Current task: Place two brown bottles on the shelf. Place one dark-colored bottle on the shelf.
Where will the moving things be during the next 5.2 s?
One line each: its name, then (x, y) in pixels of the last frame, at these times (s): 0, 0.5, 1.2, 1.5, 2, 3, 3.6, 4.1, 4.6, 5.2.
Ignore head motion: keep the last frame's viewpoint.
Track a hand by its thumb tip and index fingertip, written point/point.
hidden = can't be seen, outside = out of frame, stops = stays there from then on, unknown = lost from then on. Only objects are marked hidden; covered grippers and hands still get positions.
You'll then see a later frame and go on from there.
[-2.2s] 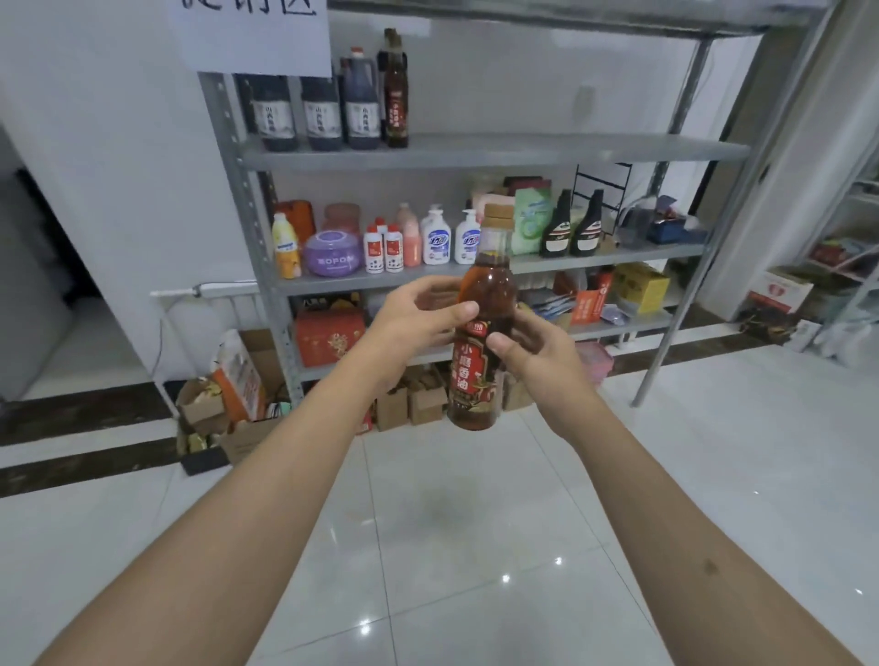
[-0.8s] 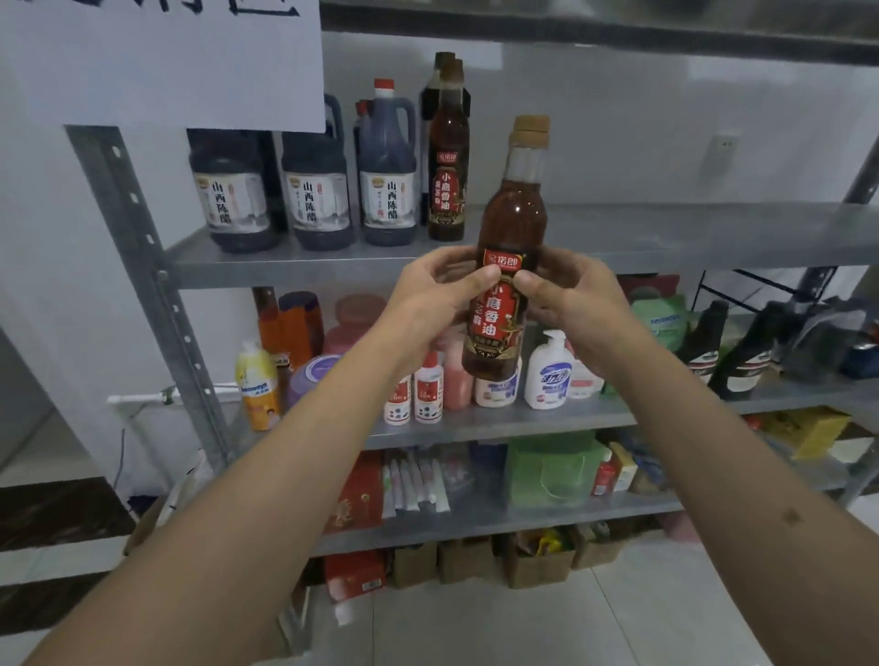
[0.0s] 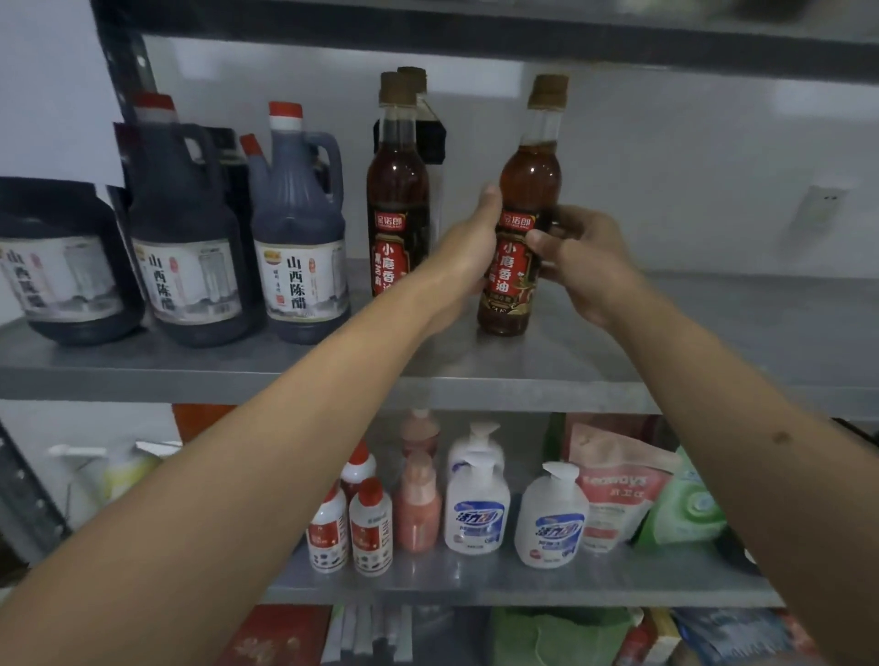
amber sesame oil bottle with red and black label: (521, 213) (489, 203) (490, 198) (485, 209) stops
left hand: (497, 188)/(516, 223) (474, 175)/(493, 207) (499, 203)/(493, 229) (556, 251)/(561, 258) (807, 436)/(826, 446) unknown
right hand: (528, 240)/(534, 215) (490, 225)/(492, 206) (509, 240)/(533, 222) (566, 257)/(574, 249) (877, 500)/(867, 472) unknown

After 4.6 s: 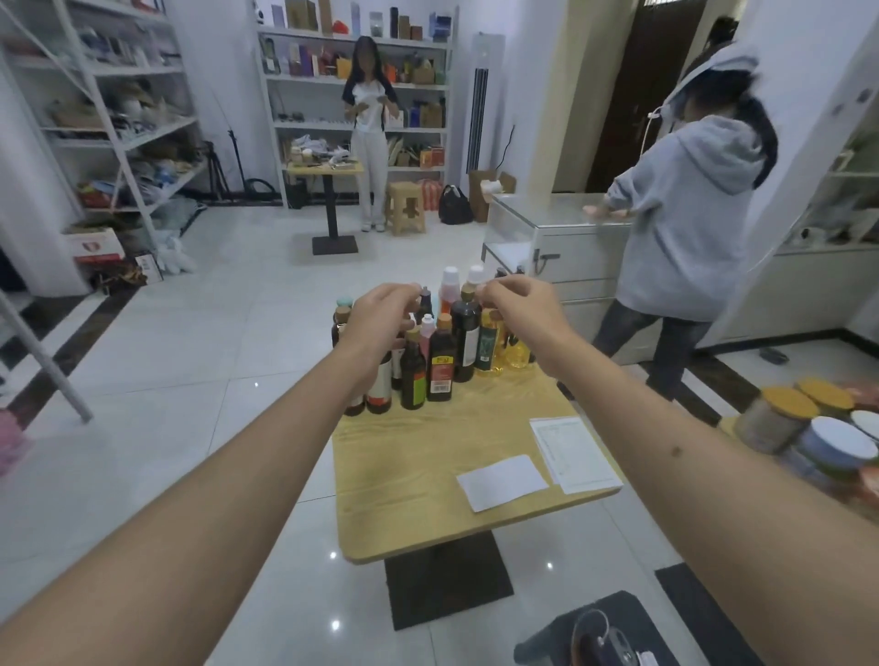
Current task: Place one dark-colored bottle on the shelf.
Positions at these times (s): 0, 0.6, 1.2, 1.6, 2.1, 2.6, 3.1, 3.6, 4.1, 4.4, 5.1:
dark bottle with yellow and maroon label: (441, 363) (441, 363) (440, 360) (440, 362) (446, 310) (437, 251) (376, 229) (126, 235) outside outside outside
left hand: (414, 286)/(421, 293) (431, 287)/(440, 301) (438, 284)/(445, 311) (438, 285)/(446, 307) (437, 248)/(445, 268) (442, 225)/(437, 223) (408, 188)/(361, 183) (65, 166)/(52, 186) outside unknown
right hand: (477, 288)/(477, 290) (464, 293)/(469, 295) (442, 319)/(446, 314) (435, 329)/(436, 327) (444, 255)/(445, 253) (446, 161)/(437, 163) (408, 236)/(395, 216) (144, 256)/(156, 229) outside outside outside

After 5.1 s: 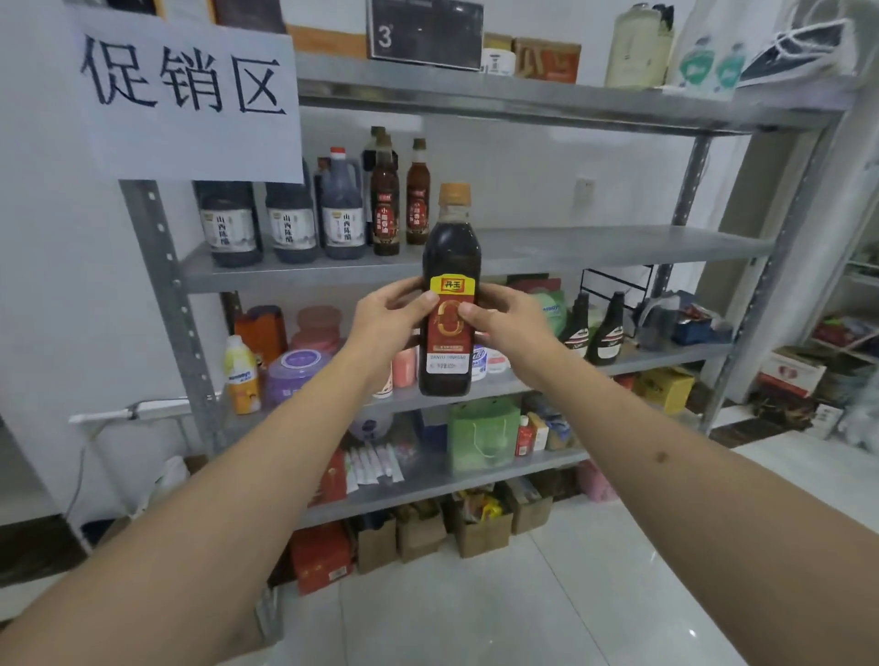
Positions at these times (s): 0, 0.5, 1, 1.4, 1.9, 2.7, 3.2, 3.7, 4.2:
dark bottle with yellow and maroon label: (449, 295) (439, 228) (437, 197) (426, 195) (423, 199) (425, 213) (425, 213) (425, 213) hidden
left hand: (434, 297)/(427, 278) (430, 230)/(423, 218) (430, 197)/(425, 187) (421, 179)/(427, 191) (422, 185)/(422, 198) (445, 247)/(449, 250) (495, 353)/(497, 352) (541, 495)/(550, 493) outside
right hand: (460, 307)/(468, 287) (446, 236)/(453, 226) (444, 204)/(446, 195) (433, 205)/(433, 195) (428, 209)/(431, 201) (473, 250)/(473, 254) (530, 358)/(540, 362) (600, 544)/(612, 542) outside

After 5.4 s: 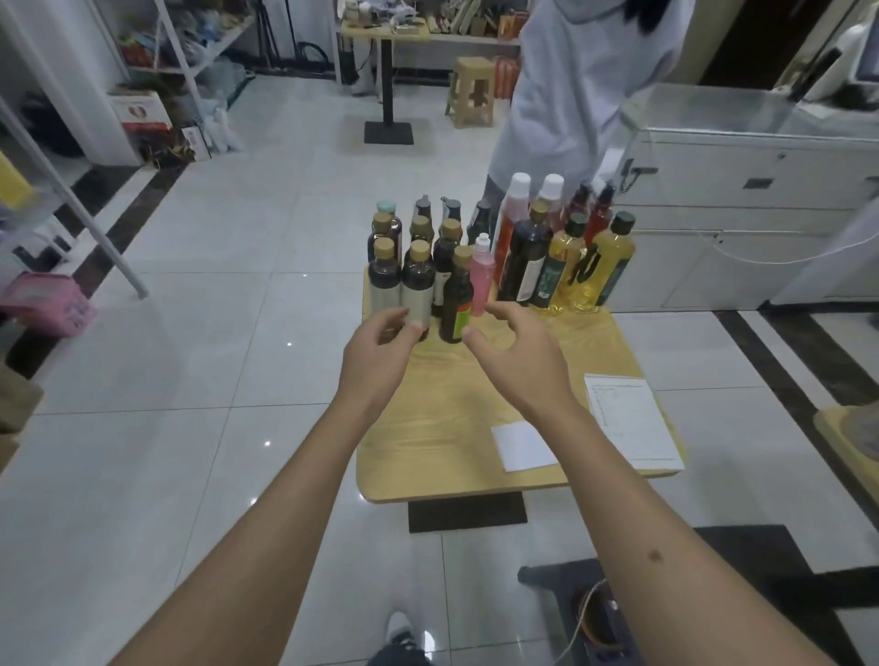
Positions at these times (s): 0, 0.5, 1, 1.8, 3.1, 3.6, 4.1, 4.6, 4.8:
dark vinegar bottle with green label: (456, 298) (456, 298) (458, 299) (470, 297) outside hidden hidden hidden outside
left hand: (416, 318)/(411, 305) (441, 285)/(445, 269) (453, 282)/(454, 267) (485, 256)/(482, 247) outside unknown
right hand: (466, 325)/(483, 302) (477, 273)/(488, 263) (457, 270)/(457, 259) (464, 243)/(474, 245) outside unknown

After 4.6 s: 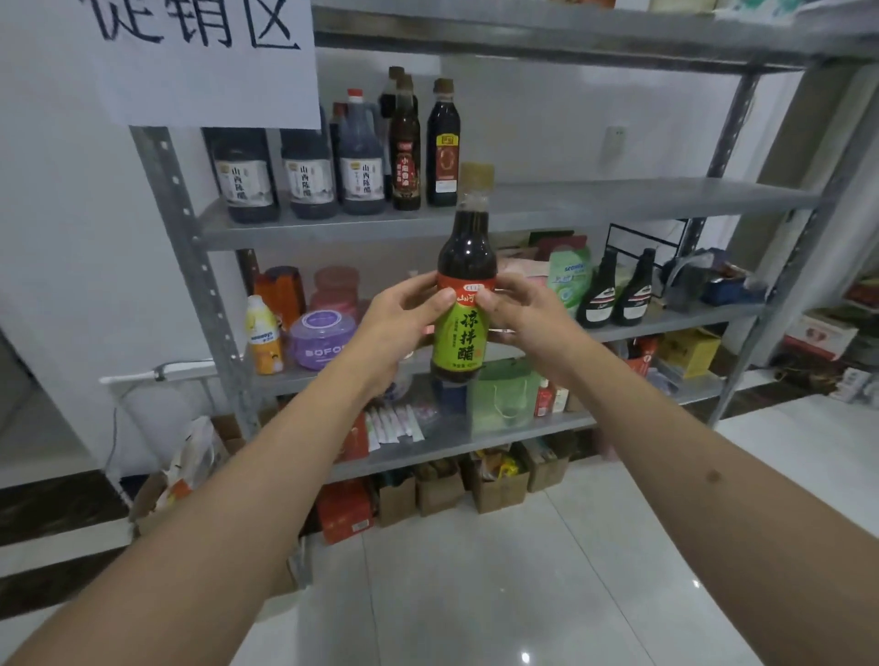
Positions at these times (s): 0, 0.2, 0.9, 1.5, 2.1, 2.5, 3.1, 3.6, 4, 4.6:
dark vinegar bottle with green label: (464, 282) (481, 255) (508, 171) (495, 149) (476, 148) (474, 149) (481, 145) stops
left hand: (449, 294)/(445, 273) (470, 265)/(466, 248) (505, 179)/(495, 170) (493, 152)/(492, 149) (480, 127)/(486, 140) (476, 130)/(478, 145) (481, 140)/(477, 146) (503, 148)/(509, 158) (561, 208)/(567, 211) (602, 291)/(590, 266)
right hand: (477, 295)/(475, 283) (493, 264)/(492, 256) (520, 179)/(515, 175) (503, 157)/(498, 152) (483, 156)/(478, 154) (481, 157)/(477, 155) (491, 156)/(494, 154) (531, 162)/(529, 167) (596, 203)/(596, 209) (655, 301)/(691, 283)

